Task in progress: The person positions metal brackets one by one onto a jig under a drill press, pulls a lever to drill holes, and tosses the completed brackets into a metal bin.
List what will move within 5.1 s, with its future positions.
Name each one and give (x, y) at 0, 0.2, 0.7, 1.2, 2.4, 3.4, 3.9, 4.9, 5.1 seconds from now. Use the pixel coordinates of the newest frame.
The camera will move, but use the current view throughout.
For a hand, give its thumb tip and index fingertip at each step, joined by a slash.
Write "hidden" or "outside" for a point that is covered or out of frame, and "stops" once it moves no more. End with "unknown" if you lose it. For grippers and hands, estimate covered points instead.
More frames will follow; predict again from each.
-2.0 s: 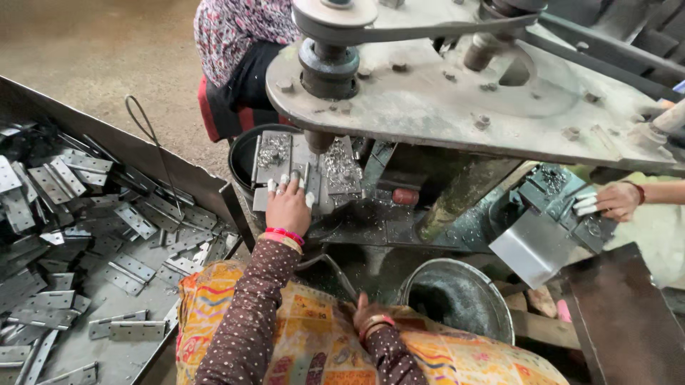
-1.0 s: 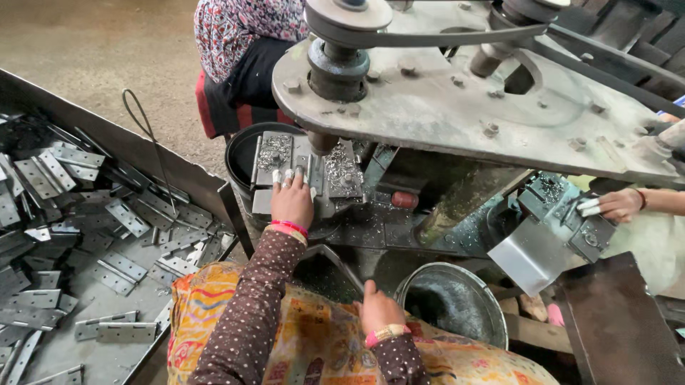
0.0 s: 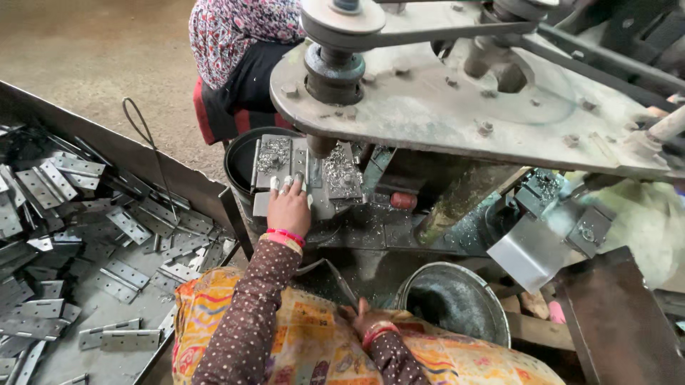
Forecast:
bent metal drill lever: (337, 276) (340, 269) (352, 283) (343, 259) (339, 265) (338, 272) (334, 282) (337, 268) (341, 273)
metal hinge bracket: (131, 340) (131, 340) (131, 340) (127, 337) (266, 206) (308, 184) (305, 184) (303, 171) (311, 168)
left hand: (301, 201)/(301, 197) (301, 197)/(302, 194) (295, 208)/(295, 201) (138, 343)/(144, 325) (244, 211)/(248, 184) (313, 202)/(306, 196) (307, 210)/(302, 202) (304, 198)/(303, 194) (309, 193)/(309, 189)
right hand: (354, 313)/(363, 304) (368, 307)/(374, 297) (363, 312)/(371, 303) (367, 297)/(375, 284) (360, 301)/(369, 286) (356, 314)/(365, 296) (358, 321)/(364, 309) (364, 312)/(371, 299) (359, 320)/(372, 308)

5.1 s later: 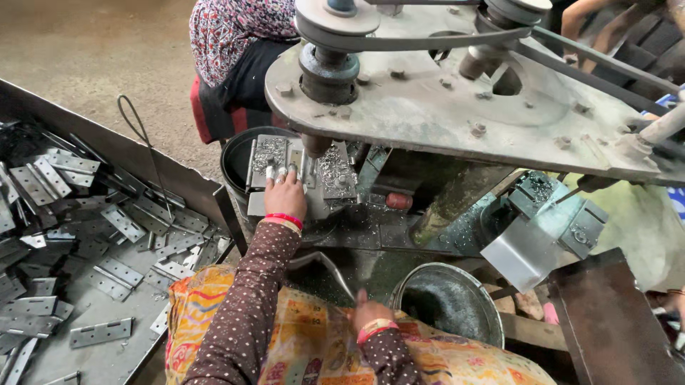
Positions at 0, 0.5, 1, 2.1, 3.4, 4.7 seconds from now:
metal hinge bracket: (299, 166) (295, 159) (290, 150) (286, 194) (288, 173) (292, 158)
left hand: (298, 191)/(298, 187) (296, 188)/(298, 185) (294, 182)/(294, 180) (284, 212)/(271, 192) (277, 190)/(273, 188) (293, 191)/(292, 189)
right hand: (351, 315)/(365, 303) (358, 306)/(367, 295) (350, 308)/(359, 298) (348, 290)/(359, 281) (354, 311)/(360, 299) (351, 311)/(361, 295)

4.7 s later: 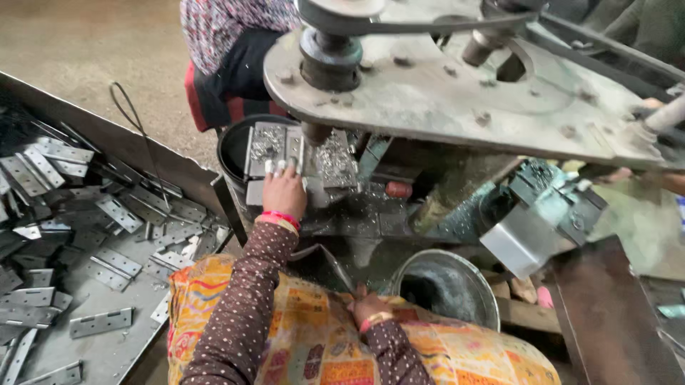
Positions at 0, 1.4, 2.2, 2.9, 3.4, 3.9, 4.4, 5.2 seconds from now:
metal hinge bracket: (101, 323) (101, 323) (112, 321) (218, 211) (295, 196) (291, 174) (292, 169) (291, 158)
left hand: (296, 186)/(294, 184) (288, 200)/(287, 195) (116, 321)/(105, 316) (208, 211)/(199, 192) (301, 216)/(291, 203) (301, 195)/(291, 186) (295, 194)/(294, 192) (294, 185)/(293, 181)
right hand: (352, 305)/(362, 290) (346, 307)/(356, 299) (353, 286)/(365, 274) (344, 289)/(354, 275) (344, 290)/(354, 278) (348, 312)/(353, 292) (349, 295)/(363, 284) (350, 300)/(356, 284)

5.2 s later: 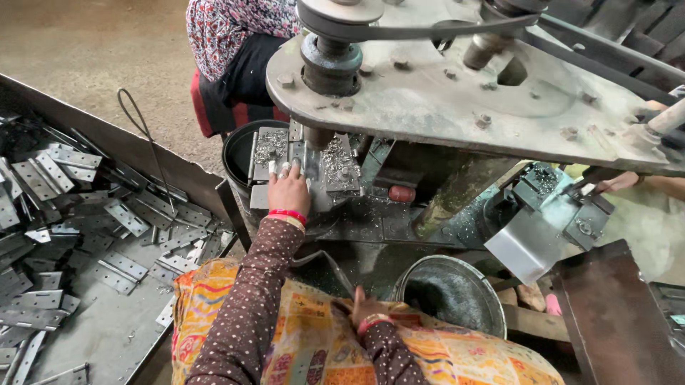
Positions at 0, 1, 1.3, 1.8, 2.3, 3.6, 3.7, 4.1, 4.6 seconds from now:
metal hinge bracket: (301, 159) (300, 155) (305, 155) (309, 185) (319, 181) (307, 183) (304, 180) (308, 181) (310, 173)
left hand: (303, 186)/(302, 183) (300, 185)/(301, 184) (301, 180)/(302, 179) (306, 218)/(306, 212) (295, 195)/(295, 187) (314, 198)/(302, 193) stops

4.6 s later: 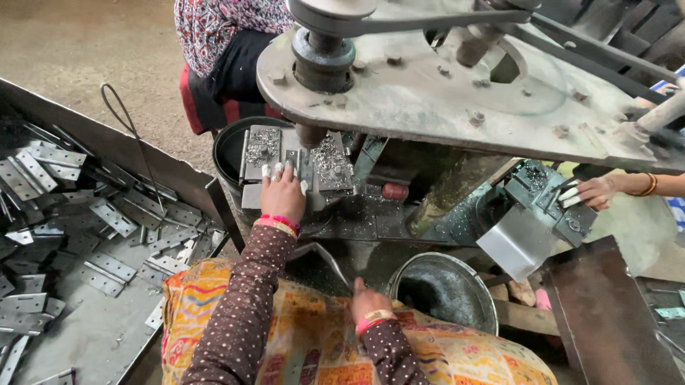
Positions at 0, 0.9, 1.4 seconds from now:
metal hinge bracket: (294, 164) (285, 147) (288, 144)
right hand: (361, 295)/(363, 282) (347, 297)/(357, 291) (347, 298)/(358, 285)

